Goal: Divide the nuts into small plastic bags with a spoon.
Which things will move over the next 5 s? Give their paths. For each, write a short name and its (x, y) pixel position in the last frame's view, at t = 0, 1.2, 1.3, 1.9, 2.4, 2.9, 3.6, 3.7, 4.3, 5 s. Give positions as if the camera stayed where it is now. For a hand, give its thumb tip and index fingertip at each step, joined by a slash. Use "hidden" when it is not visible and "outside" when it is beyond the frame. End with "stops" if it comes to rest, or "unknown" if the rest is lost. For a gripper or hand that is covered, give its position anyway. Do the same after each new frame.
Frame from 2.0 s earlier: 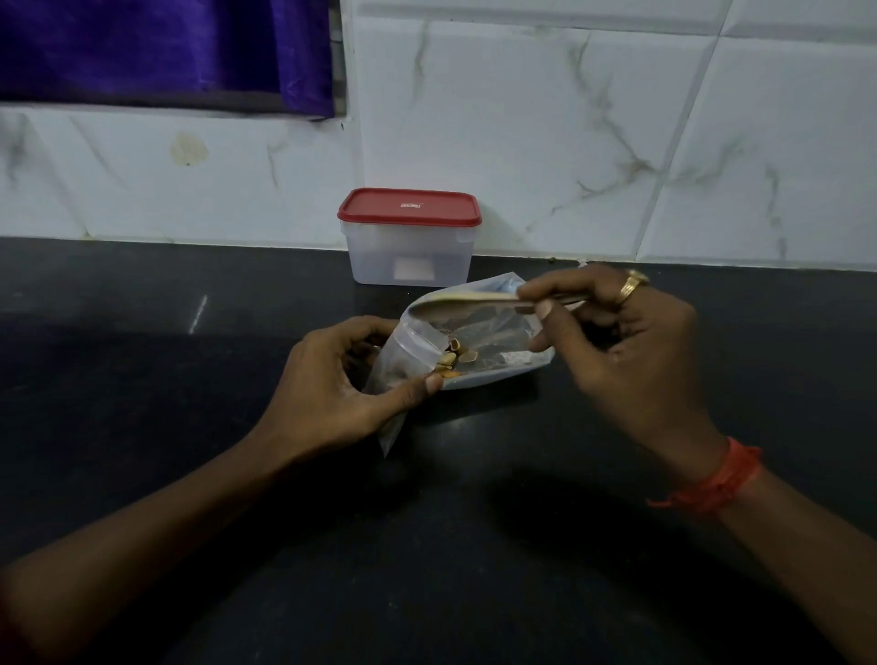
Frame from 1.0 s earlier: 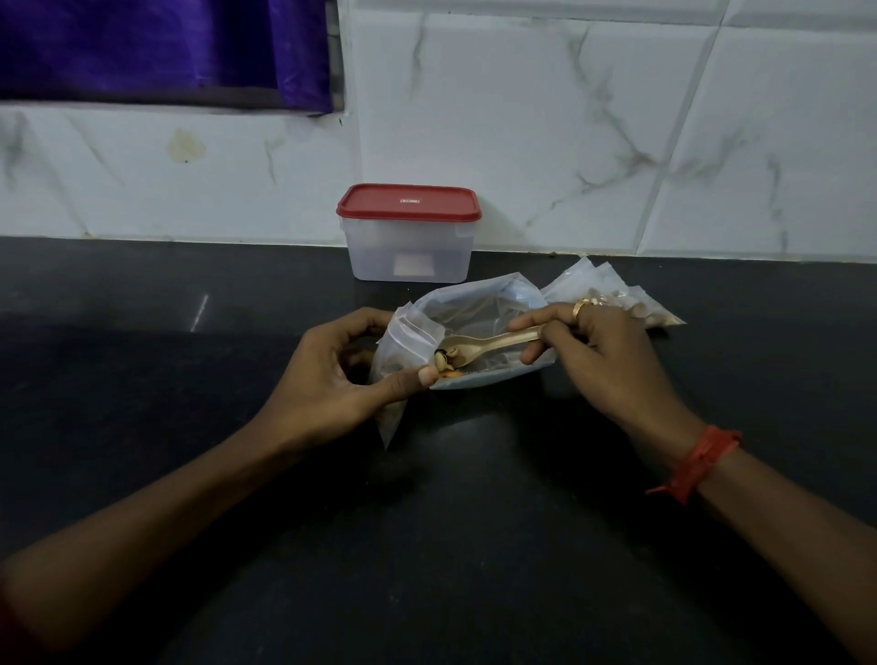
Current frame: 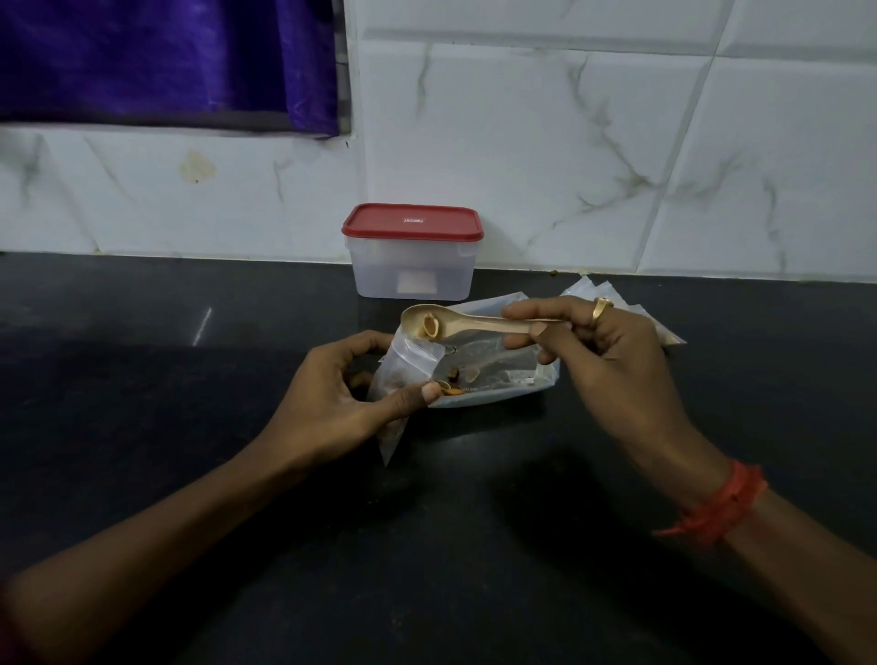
wooden spoon: (473, 324) (489, 372) (489, 373) (490, 379) (508, 368) (493, 329) (462, 331) (459, 331) (481, 315) (476, 355)
small clear zip bag of nuts: (404, 380) (400, 375) (401, 376) (401, 375) (401, 376) (404, 378) (400, 380) (400, 380) (397, 372) (386, 369)
left hand: (430, 394)/(423, 347) (425, 388)/(419, 342) (425, 388)/(419, 343) (423, 386)/(415, 344) (422, 388)/(417, 344) (435, 391)/(421, 340) (422, 388)/(417, 344) (422, 385)/(417, 343) (419, 374)/(411, 338) (409, 368)/(402, 335)
right hand: (537, 319)/(510, 306) (543, 349)/(509, 356) (542, 355)/(507, 363) (541, 351)/(511, 367) (568, 334)/(535, 349) (575, 306)/(539, 313) (510, 335)/(488, 312) (507, 338)/(486, 311) (536, 316)/(509, 298) (519, 360)/(480, 346)

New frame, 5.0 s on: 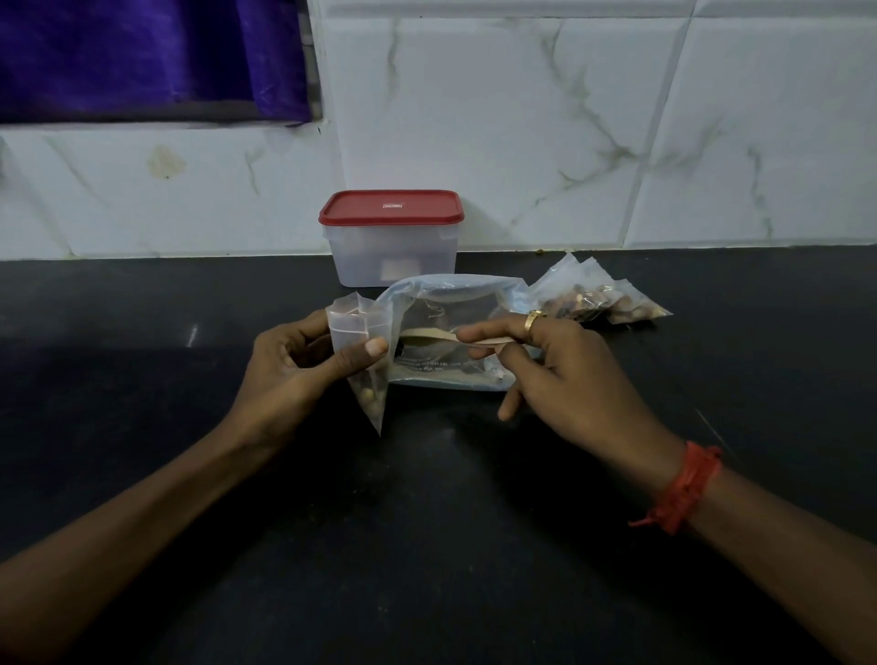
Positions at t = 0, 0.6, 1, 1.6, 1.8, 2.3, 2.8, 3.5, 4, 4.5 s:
wooden spoon: (455, 337) (468, 345) (465, 358) (465, 347) (477, 334) (440, 299) (530, 282) (503, 354) stops
small clear zip bag of nuts: (363, 357) (373, 362) (374, 361) (371, 358) (370, 357) (378, 361) (377, 361) (388, 375) (396, 380) (424, 385)
left hand: (384, 354)/(379, 322) (385, 359)/(387, 326) (391, 361)/(389, 330) (387, 356)/(387, 327) (391, 359)/(382, 322) (396, 364)/(392, 328) (398, 360)/(388, 328) (413, 380)/(398, 333) (444, 420)/(417, 345) (440, 432)/(439, 393)
right hand: (500, 340)/(460, 328) (510, 331)/(479, 328) (515, 347)/(479, 347) (520, 344)/(490, 341) (543, 326)/(502, 324) (508, 309)/(467, 298) (594, 246)/(556, 255) (522, 306)/(535, 253) (430, 392)/(418, 363) (459, 357)/(446, 328)

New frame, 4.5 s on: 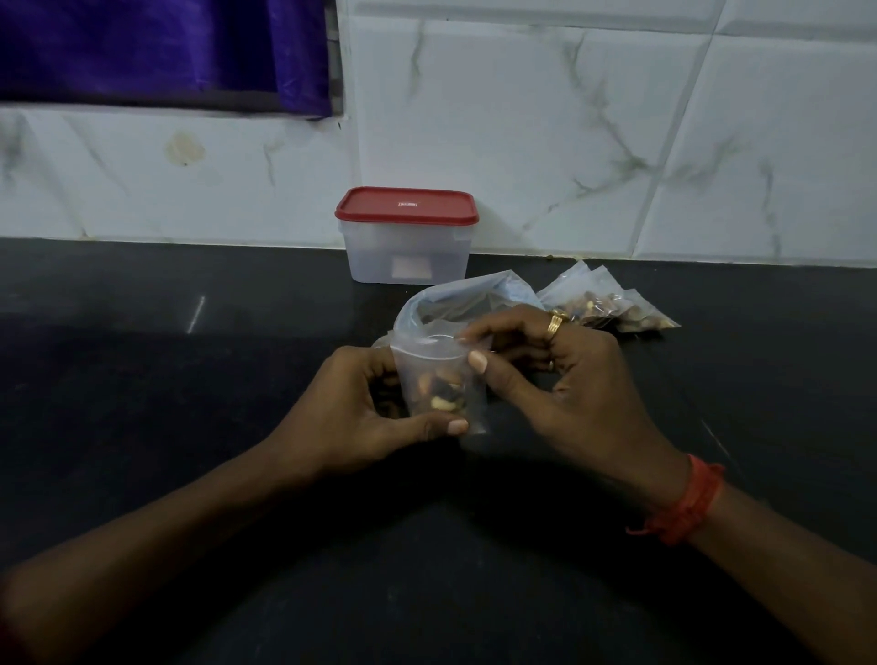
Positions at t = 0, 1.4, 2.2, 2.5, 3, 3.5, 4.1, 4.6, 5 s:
small clear zip bag of nuts: (440, 383) (430, 375) (448, 405) (437, 430) (442, 429) (435, 402) (460, 356) (600, 272) (569, 309)
large clear bag with blue zip: (469, 307) (469, 307) (469, 307) (469, 307) (469, 307) (469, 307) (469, 307) (469, 307) (471, 335)
left hand: (453, 429)/(453, 391) (435, 393)/(443, 378) (430, 363)/(431, 349) (446, 374)/(446, 359) (447, 374)/(444, 368) (420, 344)/(421, 340) (386, 319)/(388, 307) (419, 369)/(422, 326) (424, 392)/(428, 355)
right hand: (476, 357)/(465, 328) (455, 394)/(450, 361) (470, 362)/(471, 354) (466, 368)/(465, 364) (463, 372)/(465, 371) (485, 350)/(490, 351) (457, 382)/(473, 325) (602, 269)/(628, 266) (578, 311)/(574, 299)

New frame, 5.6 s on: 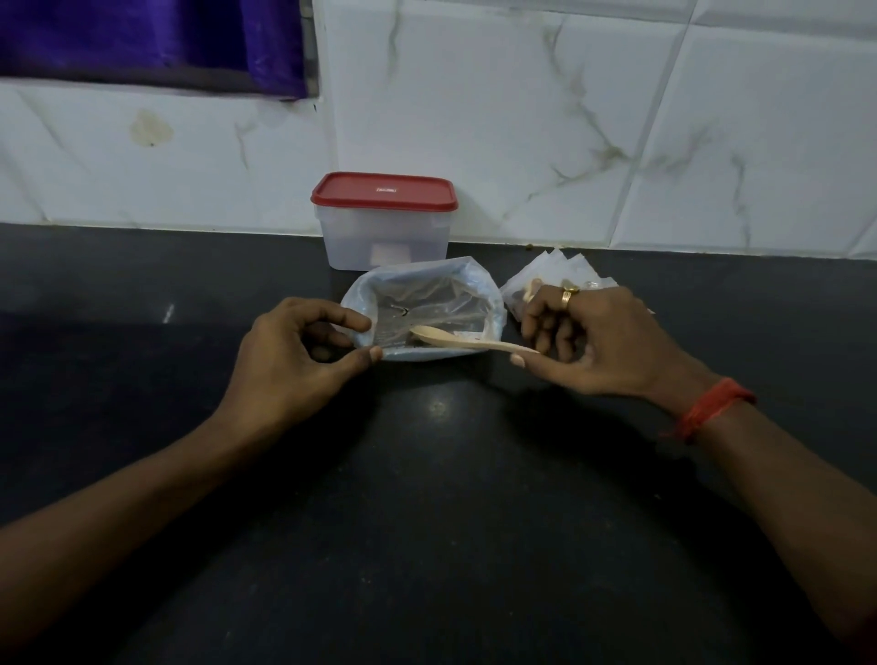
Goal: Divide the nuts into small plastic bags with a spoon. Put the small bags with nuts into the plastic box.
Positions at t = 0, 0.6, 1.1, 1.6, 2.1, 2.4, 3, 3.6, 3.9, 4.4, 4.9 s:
wooden spoon: (476, 344) (463, 338) (539, 304) (518, 339) (516, 352) stops
large clear bag with blue zip: (425, 310) (418, 308) (381, 304) (395, 317) (437, 324) (437, 321) (428, 310) (356, 249) (358, 264) (362, 271) (378, 340)
single brown nut piece: hidden hidden (395, 328) (395, 328) (395, 328) (395, 328) (395, 328) (395, 328) (395, 328) (391, 336) (371, 318)
left hand: (381, 355)/(367, 324) (369, 352)/(355, 315) (325, 320)/(308, 286) (336, 338)/(320, 288) (358, 322)/(359, 293) (364, 329)/(362, 283) (342, 321)/(333, 302) (287, 262)/(277, 281) (292, 272)/(280, 283) (311, 282)/(272, 273) (374, 318)/(349, 310)
right hand: (515, 356)/(529, 335) (508, 350)/(511, 335) (567, 301)/(583, 303) (522, 344)/(534, 350) (510, 308)/(505, 286) (510, 340)/(502, 289) (532, 309)/(534, 294) (480, 335)/(474, 323) (426, 322)/(416, 303) (399, 336)/(400, 324) (404, 329)/(405, 304)

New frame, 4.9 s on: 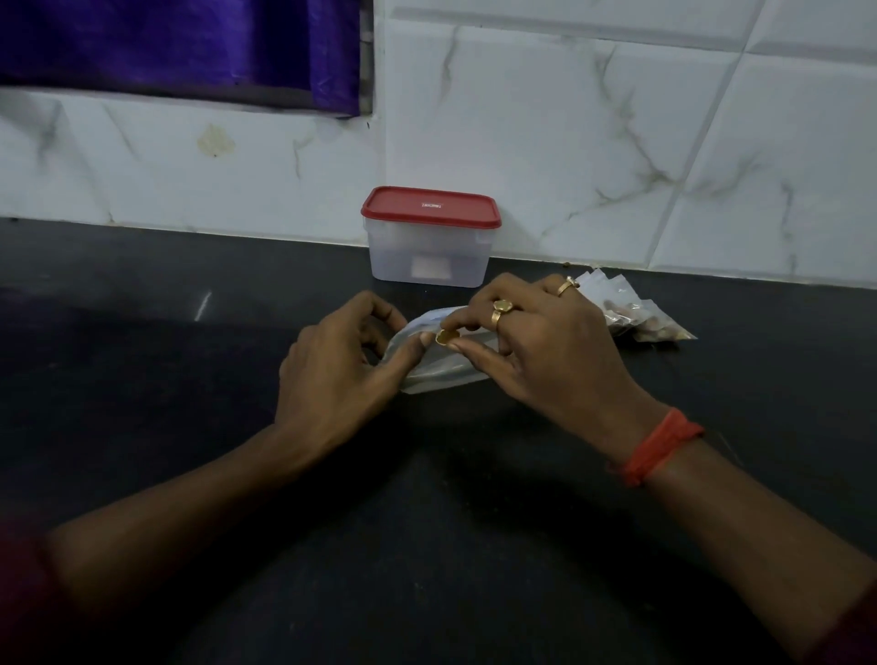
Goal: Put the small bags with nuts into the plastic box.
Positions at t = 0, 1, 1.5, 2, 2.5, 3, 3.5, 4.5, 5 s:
large clear bag with blue zip: (437, 354) (475, 338) (473, 338) (479, 320) (471, 342) (474, 337) (466, 334) (439, 382) (440, 368)
single brown nut piece: (445, 336) (430, 346) (436, 343) (443, 328) hidden hidden hidden hidden hidden
left hand: (430, 332)/(403, 322) (416, 326)/(406, 330) (407, 322)/(398, 324) (380, 312)/(405, 301) (413, 330)/(411, 310) (391, 322)/(386, 312) (387, 312)/(385, 295) (456, 275)/(455, 299) (483, 289)/(473, 291)
right hand: (455, 344)/(456, 319) (571, 302)/(568, 278) (575, 323)/(555, 315) (577, 309)/(559, 312) (547, 333)/(533, 323) (558, 334)/(564, 320) (554, 333)/(544, 315) (536, 346)/(528, 327) (541, 339)/(533, 329)

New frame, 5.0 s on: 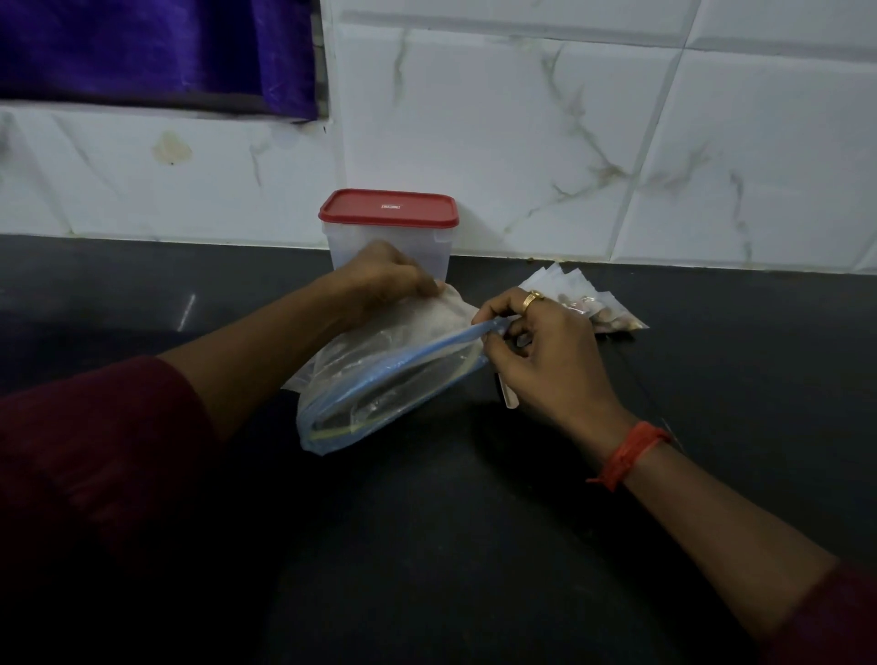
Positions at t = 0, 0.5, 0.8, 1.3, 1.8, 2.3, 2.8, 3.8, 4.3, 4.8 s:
large clear bag with blue zip: (395, 367) (388, 352) (387, 347) (371, 351) (387, 349) (378, 334) (382, 339) (385, 335) (392, 339) (395, 349)
left hand: (437, 288)/(430, 290) (437, 273)/(426, 270) (385, 343)/(367, 350) (334, 378)/(322, 367) (279, 361)/(312, 348) (282, 346)/(302, 305) (285, 332)/(276, 335) (296, 329)/(280, 323) (309, 356)/(314, 330) (340, 381)/(330, 373)
right hand: (488, 334)/(479, 325) (474, 334)/(452, 322) (455, 355)/(441, 339) (448, 391)/(451, 374) (471, 340)/(480, 353) (476, 341)/(461, 335) (479, 334)/(500, 339) (466, 335)/(470, 331) (469, 354)/(481, 335) (426, 385)/(434, 370)

